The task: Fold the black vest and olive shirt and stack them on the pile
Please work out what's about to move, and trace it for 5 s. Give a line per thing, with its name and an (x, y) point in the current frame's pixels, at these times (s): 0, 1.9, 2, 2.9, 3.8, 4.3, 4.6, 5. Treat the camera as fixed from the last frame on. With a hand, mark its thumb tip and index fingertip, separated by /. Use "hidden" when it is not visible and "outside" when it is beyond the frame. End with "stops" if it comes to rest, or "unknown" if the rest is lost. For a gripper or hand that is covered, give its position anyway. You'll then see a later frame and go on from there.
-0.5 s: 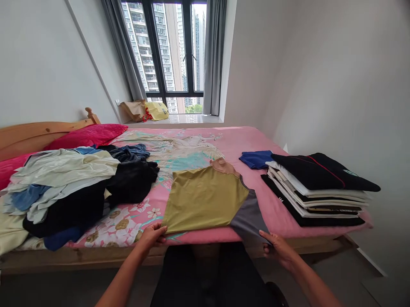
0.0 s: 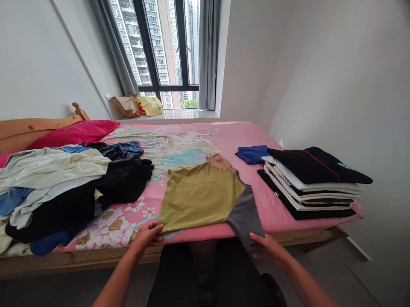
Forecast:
left hand: (166, 224)/(162, 225) (163, 229)/(162, 229) (164, 228)/(162, 230) (170, 189)/(165, 196) (174, 169)/(172, 169) stops
right hand: (252, 231)/(249, 234) (254, 193)/(254, 200) (253, 193)/(254, 201) (251, 194)/(253, 202) (250, 186)/(255, 188) (232, 165)/(234, 169) (226, 157)/(227, 159) (221, 153)/(222, 154)

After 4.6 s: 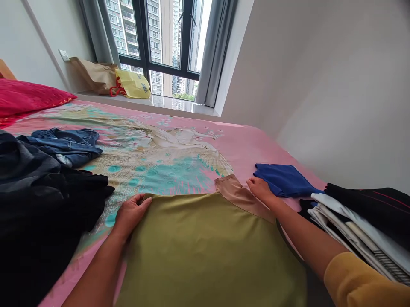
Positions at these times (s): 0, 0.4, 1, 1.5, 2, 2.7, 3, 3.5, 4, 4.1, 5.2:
olive shirt with tan and gray sleeves: (211, 253) (212, 251) (209, 256) (211, 258) (209, 252) (224, 277) (223, 289) outside outside outside outside
left hand: (151, 200)/(151, 198) (149, 198)/(149, 196) (145, 197)/(143, 191) (168, 213)/(171, 201) (168, 216)/(168, 196) outside/(186, 287) outside unknown
right hand: (248, 181)/(247, 185) (238, 173)/(237, 173) (223, 193)/(219, 192) (216, 209)/(210, 201) (229, 211)/(227, 197) (301, 287)/(290, 255) outside outside outside outside outside

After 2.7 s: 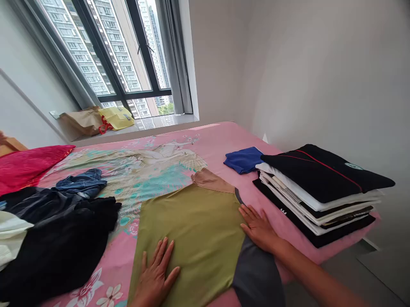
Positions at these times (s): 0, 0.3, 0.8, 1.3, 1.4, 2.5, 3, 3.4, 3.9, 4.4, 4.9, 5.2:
olive shirt with tan and gray sleeves: (199, 235) (199, 241) (204, 245) (201, 245) (200, 247) (200, 244) (197, 244) (194, 225) (194, 225) (196, 251) stops
left hand: (178, 268)/(174, 244) outside/(126, 304) outside outside outside outside outside (143, 270)/(142, 276) (138, 279)/(139, 285) outside outside outside
right hand: (242, 225)/(239, 211) (284, 246)/(279, 233) (282, 289)/(281, 287) (278, 297)/(272, 278) (280, 299)/(277, 269) outside/(279, 301) (284, 279)/(275, 272) (242, 203)/(244, 211) (254, 223)/(256, 226) (273, 258)/(275, 262) (272, 259)/(277, 265) (261, 247)/(260, 244)

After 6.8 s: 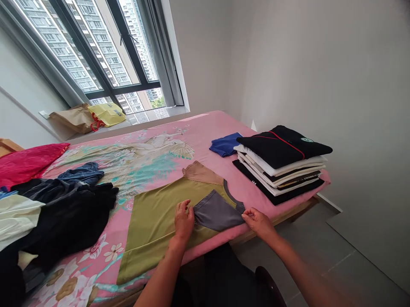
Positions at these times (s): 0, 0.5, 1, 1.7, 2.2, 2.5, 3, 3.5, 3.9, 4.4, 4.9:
olive shirt with tan and gray sleeves: (181, 217) (181, 215) (182, 218) (179, 219) (182, 217) (183, 220) (178, 221) (183, 220) (178, 225) (181, 226) (171, 225)
left hand: (191, 207)/(192, 201) (211, 228)/(208, 210) (198, 243)/(194, 221) (174, 245)/(173, 226) (163, 225)/(162, 212) (153, 203)/(150, 195) (142, 198)/(145, 193) (140, 198)/(144, 197) (129, 220)/(137, 217) (131, 234)/(138, 229) (197, 230)/(194, 208)
right hand: (244, 214)/(245, 217) (212, 217)/(207, 206) (209, 216)/(208, 207) (197, 220)/(196, 208) (192, 211)/(192, 203) (193, 189)/(193, 183) (196, 171)/(199, 162) unknown

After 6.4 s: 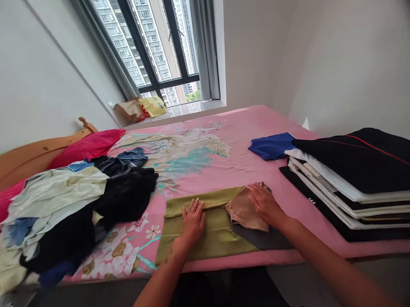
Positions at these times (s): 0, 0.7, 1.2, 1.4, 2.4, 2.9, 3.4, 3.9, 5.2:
left hand: (202, 214)/(204, 203) (168, 238)/(170, 230) (174, 241)/(179, 233) (175, 242)/(181, 234) (163, 241)/(169, 233) (162, 245)/(169, 238) (163, 242)/(168, 237) (207, 241)/(212, 238) (159, 257)/(160, 247)
right hand: (250, 197)/(246, 188) (270, 221)/(268, 214) (275, 222)/(270, 215) (275, 221)/(271, 215) (248, 227)/(244, 223) (238, 232)/(230, 225) (261, 227)/(251, 212) (274, 222)/(271, 216) (261, 225)/(257, 220)

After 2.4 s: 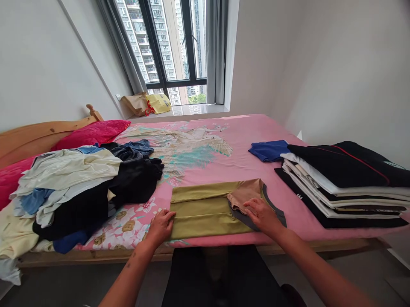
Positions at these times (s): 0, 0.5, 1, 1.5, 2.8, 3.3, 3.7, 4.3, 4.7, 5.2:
left hand: (171, 219)/(176, 214) (170, 222)/(176, 217) (171, 220)/(175, 217) (212, 220)/(215, 218) (169, 230)/(169, 223) (229, 213)/(229, 208) (235, 202)/(231, 204) (237, 207)/(234, 202) (240, 230)/(241, 224) (184, 220)/(189, 212)
right hand: (248, 209)/(244, 206) (239, 213)/(232, 207) (258, 211)/(250, 199) (269, 209)/(266, 205) (258, 209)/(255, 205) (268, 205)/(266, 203) (269, 205)/(269, 207) (272, 212)/(272, 215) (280, 229)/(278, 228) (268, 226)/(267, 222)

